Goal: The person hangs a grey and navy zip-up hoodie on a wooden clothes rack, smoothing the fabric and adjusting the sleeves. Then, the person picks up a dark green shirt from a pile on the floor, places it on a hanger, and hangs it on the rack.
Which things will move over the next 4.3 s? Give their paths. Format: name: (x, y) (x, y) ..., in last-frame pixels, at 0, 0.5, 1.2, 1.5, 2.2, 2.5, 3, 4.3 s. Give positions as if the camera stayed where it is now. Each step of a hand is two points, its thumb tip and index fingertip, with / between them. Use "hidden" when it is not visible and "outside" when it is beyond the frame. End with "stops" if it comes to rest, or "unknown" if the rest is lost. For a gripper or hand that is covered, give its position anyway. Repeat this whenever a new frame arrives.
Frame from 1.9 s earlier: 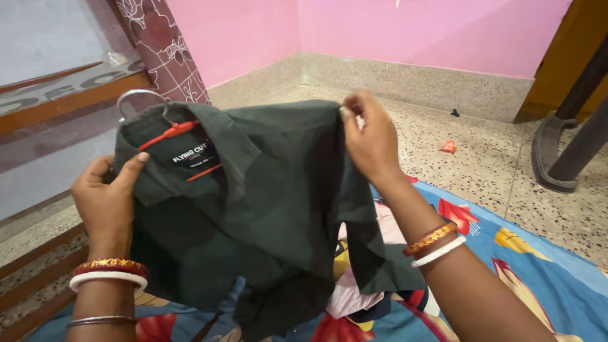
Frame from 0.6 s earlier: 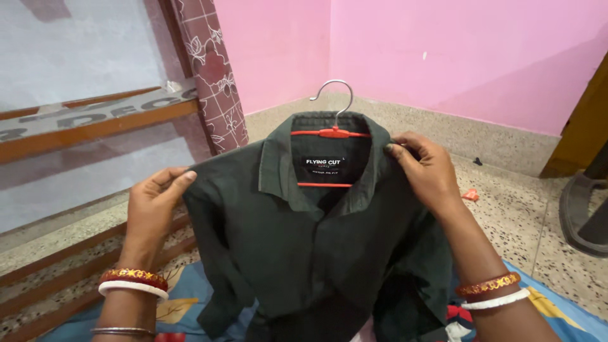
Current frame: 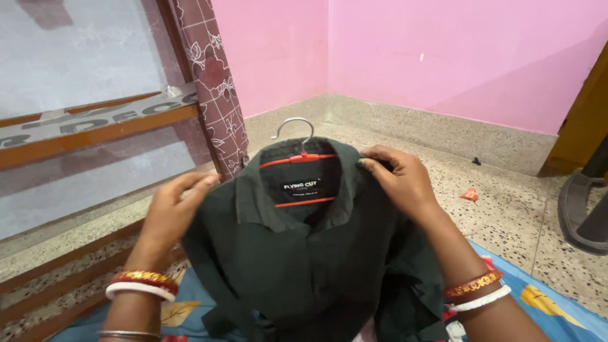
dark green shirt: (306, 256) (295, 261) (306, 259) (274, 242) (234, 222) (209, 213) (223, 223) (244, 211)
red hanger with metal hook: (302, 161) (288, 155) (302, 158) (245, 142) (156, 130) (114, 122) (163, 121) (209, 62)
left hand: (207, 181)/(213, 177) (240, 168)/(224, 166) (254, 171)/(238, 165) (193, 159)/(184, 158) (109, 161)/(95, 172) (76, 168)/(56, 172) (118, 154)/(105, 165) (148, 77)/(133, 80)
right hand: (364, 165)/(366, 157) (342, 162)/(348, 152) (327, 163)/(341, 149) (367, 153)/(365, 144) (371, 207)/(371, 203) (398, 171)/(396, 171) (330, 209)/(338, 209) (369, 117)/(375, 97)

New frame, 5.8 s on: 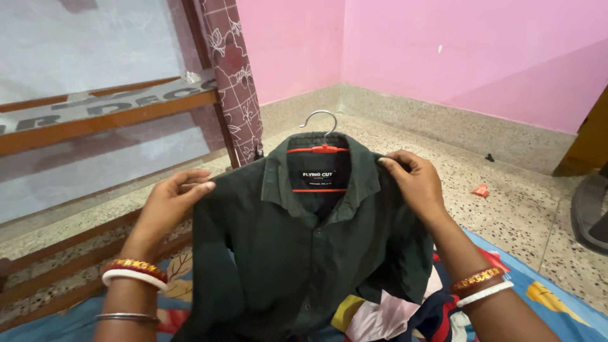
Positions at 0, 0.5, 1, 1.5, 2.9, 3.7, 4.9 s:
dark green shirt: (309, 256) (315, 258) (318, 256) (325, 258) (296, 181) (142, 1) outside
red hanger with metal hook: (323, 151) (325, 162) (323, 174) (330, 178) (308, 114) outside hidden
left hand: (209, 188)/(208, 177) (232, 183)/(232, 180) (293, 203)/(271, 181) (254, 198)/(249, 194) (224, 125)/(221, 125) outside unknown
right hand: (384, 163)/(385, 162) (380, 174)/(380, 173) (377, 183)/(375, 182) (377, 188)/(377, 188) (359, 126)/(361, 129) outside outside

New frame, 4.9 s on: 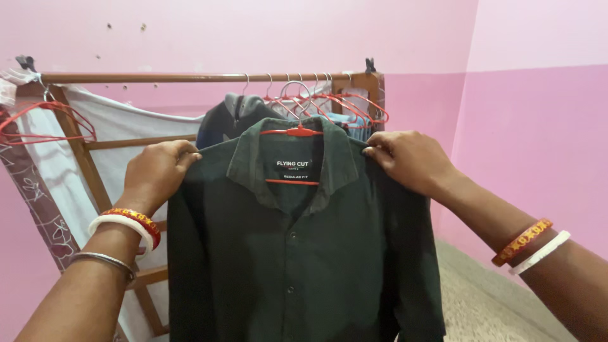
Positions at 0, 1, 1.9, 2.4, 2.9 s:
dark green shirt: (295, 252) (265, 155) (258, 145) stops
red hanger with metal hook: (299, 134) (264, 76) (256, 80) (253, 84) (254, 88)
left hand: (197, 155)/(196, 154) (200, 91)/(196, 93) (204, 98)/(202, 99) (211, 106)/(209, 106) (216, 110)/(217, 111)
right hand: (367, 150)/(370, 145) (309, 85)/(311, 82) (289, 80)/(290, 77) (281, 79)/(283, 79) (275, 82)/(278, 82)

